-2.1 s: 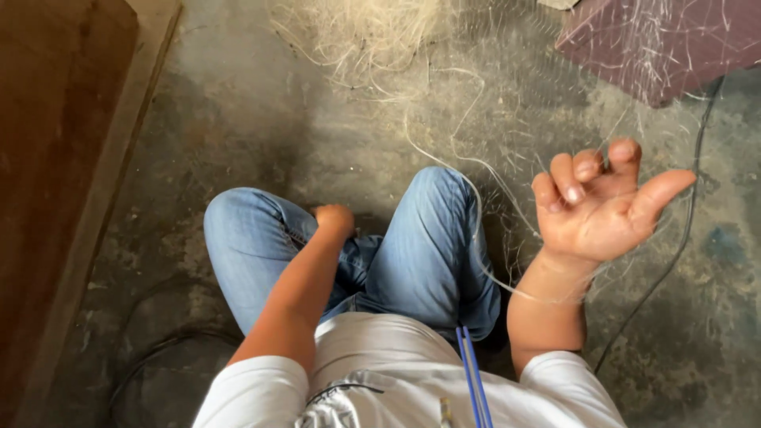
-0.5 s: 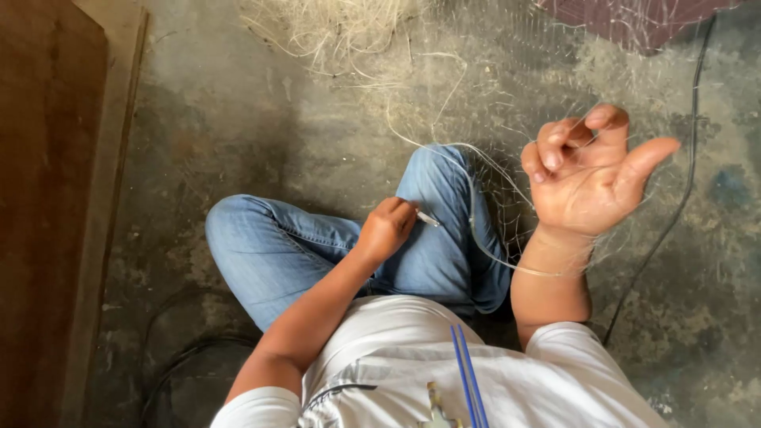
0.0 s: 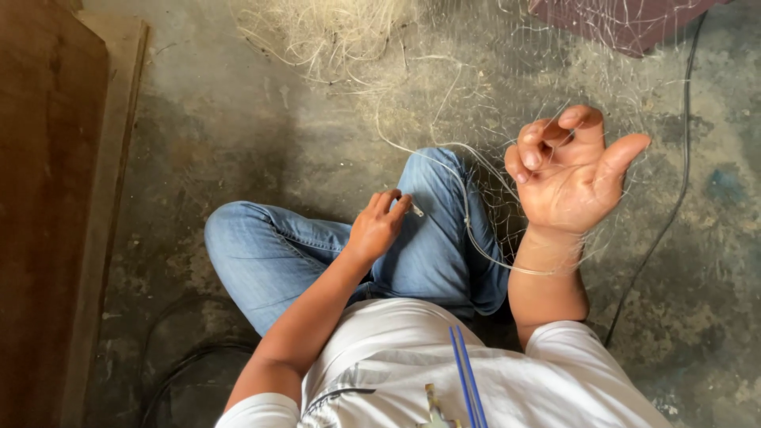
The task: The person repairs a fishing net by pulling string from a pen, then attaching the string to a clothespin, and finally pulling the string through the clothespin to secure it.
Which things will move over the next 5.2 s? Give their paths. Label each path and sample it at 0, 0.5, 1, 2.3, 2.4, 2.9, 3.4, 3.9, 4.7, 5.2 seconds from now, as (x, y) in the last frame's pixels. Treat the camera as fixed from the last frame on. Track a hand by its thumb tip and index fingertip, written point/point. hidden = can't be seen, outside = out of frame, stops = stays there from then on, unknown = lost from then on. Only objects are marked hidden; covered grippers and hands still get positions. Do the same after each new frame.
metal nail clipper: (415, 209) (428, 223) (414, 290) (426, 319) (423, 317) (405, 310) (381, 256) (411, 199) (455, 180) (454, 176)
translucent fishing net: (505, 95) (503, 94) (502, 83) (508, 83) (507, 84) (504, 81) (489, 83) (489, 89) (500, 93) (498, 95)
left hand: (400, 211)/(409, 197) (425, 226)/(432, 216) (407, 301)/(423, 295) (418, 332)/(437, 328) (417, 321)/(435, 320) (399, 318)/(412, 313) (374, 272)/(390, 254) (411, 218)/(415, 188) (447, 200)/(445, 165) (439, 194)/(438, 163)
right hand: (640, 141)/(566, 124) (642, 144)/(567, 126) (629, 145)/(557, 128) (619, 133)/(550, 125) (614, 125)/(551, 122) (648, 112)/(594, 100) (649, 118)/(585, 104) (623, 158)/(547, 139) (603, 172)/(523, 158) (594, 199)/(521, 163)

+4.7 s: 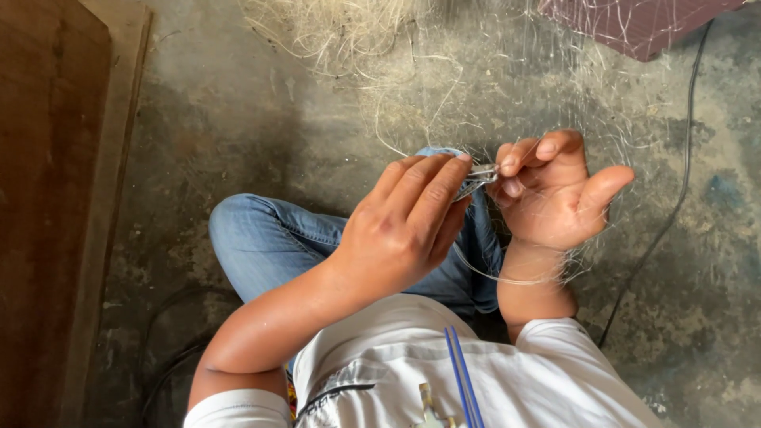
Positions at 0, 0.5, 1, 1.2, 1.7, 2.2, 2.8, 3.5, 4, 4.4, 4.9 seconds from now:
metal nail clipper: (477, 177) (476, 172) (460, 173) (450, 168) (455, 165) (456, 168) (455, 171) (342, 66) (286, 75) (181, 150) (10, 245)
translucent fishing net: (523, 89) (522, 91) (523, 91) (525, 91) (519, 92) (517, 92) (514, 92) (515, 41) outside outside outside
left hand: (467, 197)/(468, 161) (459, 190)/(461, 159) (448, 193)/(447, 164) (445, 187)/(439, 156) (447, 189)/(440, 155) (447, 191)/(441, 157) (439, 190)/(439, 158) (368, 59)/(368, 59) (317, 80)/(322, 73) (223, 162)/(245, 132) (87, 263)/(127, 200)
right hand: (625, 173)/(545, 156) (616, 200)/(541, 161) (614, 196)/(540, 159) (591, 220)/(532, 162) (557, 237)/(513, 165) (568, 233)/(515, 168) (565, 230)/(511, 168) (617, 159)/(562, 131) (630, 125)/(624, 114) (702, 126)/(668, 92) (329, 69)/(337, 53)

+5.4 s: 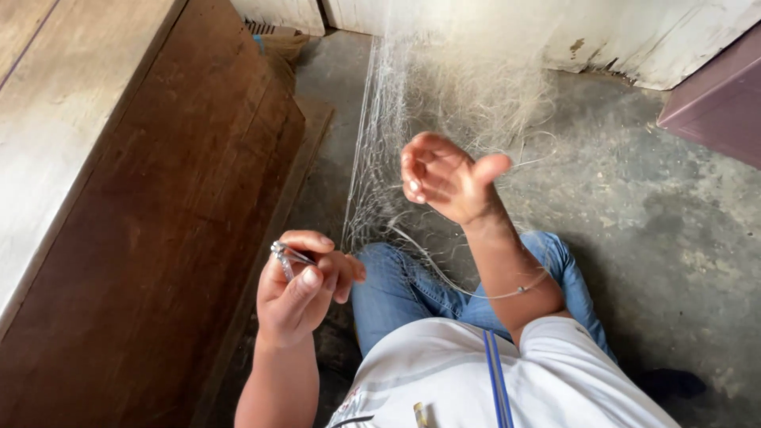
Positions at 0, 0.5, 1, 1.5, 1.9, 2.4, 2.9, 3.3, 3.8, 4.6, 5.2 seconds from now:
metal nail clipper: (287, 258) (296, 246) (396, 249) (419, 246) (426, 249) (428, 251) (426, 255) (430, 257) (435, 260) (439, 255) hidden
translucent fishing net: (416, 101) (421, 114) (436, 121) (452, 119) (460, 115) (467, 113) (463, 123) (461, 132) (456, 135) (464, 132) (488, 123)
left hand: (313, 274)/(328, 247) (321, 256)/(332, 235) (396, 246)/(409, 211) (415, 246)/(432, 217) (420, 251)/(437, 223) (420, 254)/(439, 224) (425, 253)/(441, 223) (430, 254)/(446, 224) (433, 256)/(452, 225) (441, 255)/(446, 214) (394, 340)/(388, 324)
right hand: (505, 163)/(419, 141) (531, 217)/(462, 202) (426, 229)/(425, 223) (460, 194)/(447, 200) (476, 167)/(420, 156) (507, 176)/(480, 156) (554, 216)/(514, 199) (572, 224)/(526, 202) (590, 220)/(530, 202) (582, 206)/(534, 194) (545, 217)/(510, 181)

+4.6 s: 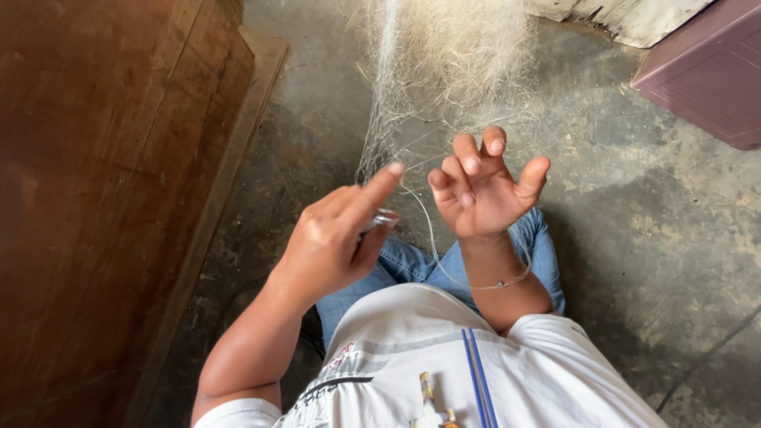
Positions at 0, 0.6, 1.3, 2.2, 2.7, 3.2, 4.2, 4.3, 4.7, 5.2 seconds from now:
metal nail clipper: (380, 220) hidden hidden (354, 296) stops
blue netting needle: (478, 378) (478, 378) (478, 378) (478, 378) (478, 378) (478, 378) (489, 392) (491, 393) (445, 267) (399, 138)
translucent fishing net: (422, 71) (452, 61) (456, 70) (433, 67) (433, 65) (442, 67) (459, 68) (466, 67) (460, 62) (462, 72)
left hand: (390, 218)/(395, 171) (350, 300)/(345, 283) (366, 269)/(372, 251) (399, 152)/(399, 151) (394, 154)/(394, 154) (405, 155)/(404, 156) outside/(523, 394) outside (614, 298)/(624, 299) (400, 152)/(420, 143)
right hand: (548, 166)/(498, 151) (507, 177)/(473, 135) (485, 153)/(466, 109) (433, 137)/(399, 114) (419, 139)/(406, 129) (418, 141)/(404, 126) (453, 156)/(443, 153) (452, 154)/(441, 155) (424, 152)/(420, 147) (422, 169)/(414, 160)

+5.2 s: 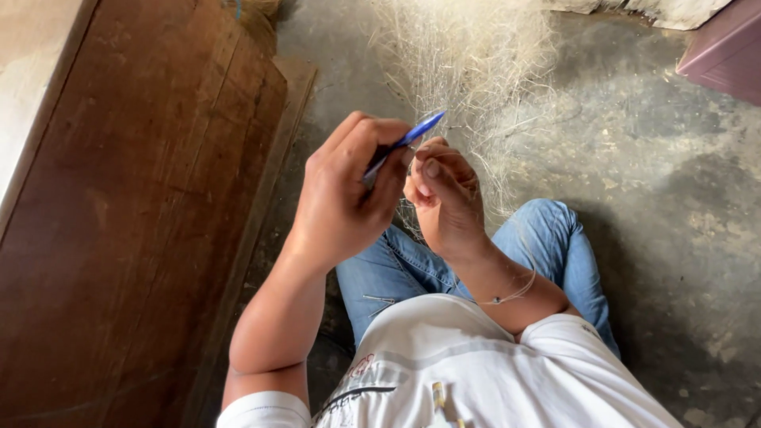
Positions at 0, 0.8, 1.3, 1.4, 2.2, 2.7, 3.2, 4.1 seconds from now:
blue netting needle: (407, 140) (396, 133) (405, 142) (389, 147) (246, 182) (232, 187) (402, 152) (459, 246)
left hand: (396, 150)/(412, 140) (399, 148)/(400, 135) (405, 151)/(407, 145) (395, 157)/(395, 151) (246, 186)/(248, 174) (231, 190)/(232, 179) (387, 152)/(403, 145) (461, 257)/(464, 255)
right hand: (425, 167)/(419, 160) (434, 174)/(427, 163) (437, 168)/(427, 163) (438, 165)/(430, 162) (440, 169)/(433, 171) (441, 170)/(436, 173) (437, 172)/(431, 173) (438, 165)/(433, 169)

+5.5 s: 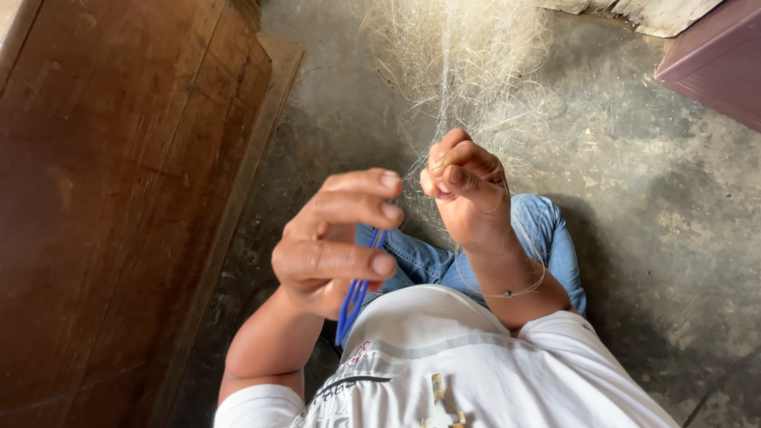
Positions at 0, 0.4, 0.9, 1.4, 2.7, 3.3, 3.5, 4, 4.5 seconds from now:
blue netting needle: (361, 283) (335, 329) (328, 370) (387, 356) (446, 349) (457, 139) (464, 154) (478, 244) (377, 355)
translucent fishing net: (452, 71) (451, 71) (452, 72) (452, 70) (461, 75) (464, 70) (467, 64) (466, 65) (474, 71)
left hand: (377, 290)/(395, 271) (350, 318)/(366, 303) (344, 349)/(367, 343) (377, 339)/(415, 330) (430, 337)/(465, 318) (416, 140)/(452, 123) (436, 142)/(455, 137) (457, 224)/(484, 226) (384, 337)/(398, 308)
right hand: (446, 172)/(439, 172) (449, 171)/(443, 173) (450, 170)/(445, 173) (470, 145)/(447, 150) (482, 174)/(505, 160) (485, 177)/(505, 173) (491, 178)/(509, 176) (492, 179)/(502, 174) (498, 190)/(523, 181)

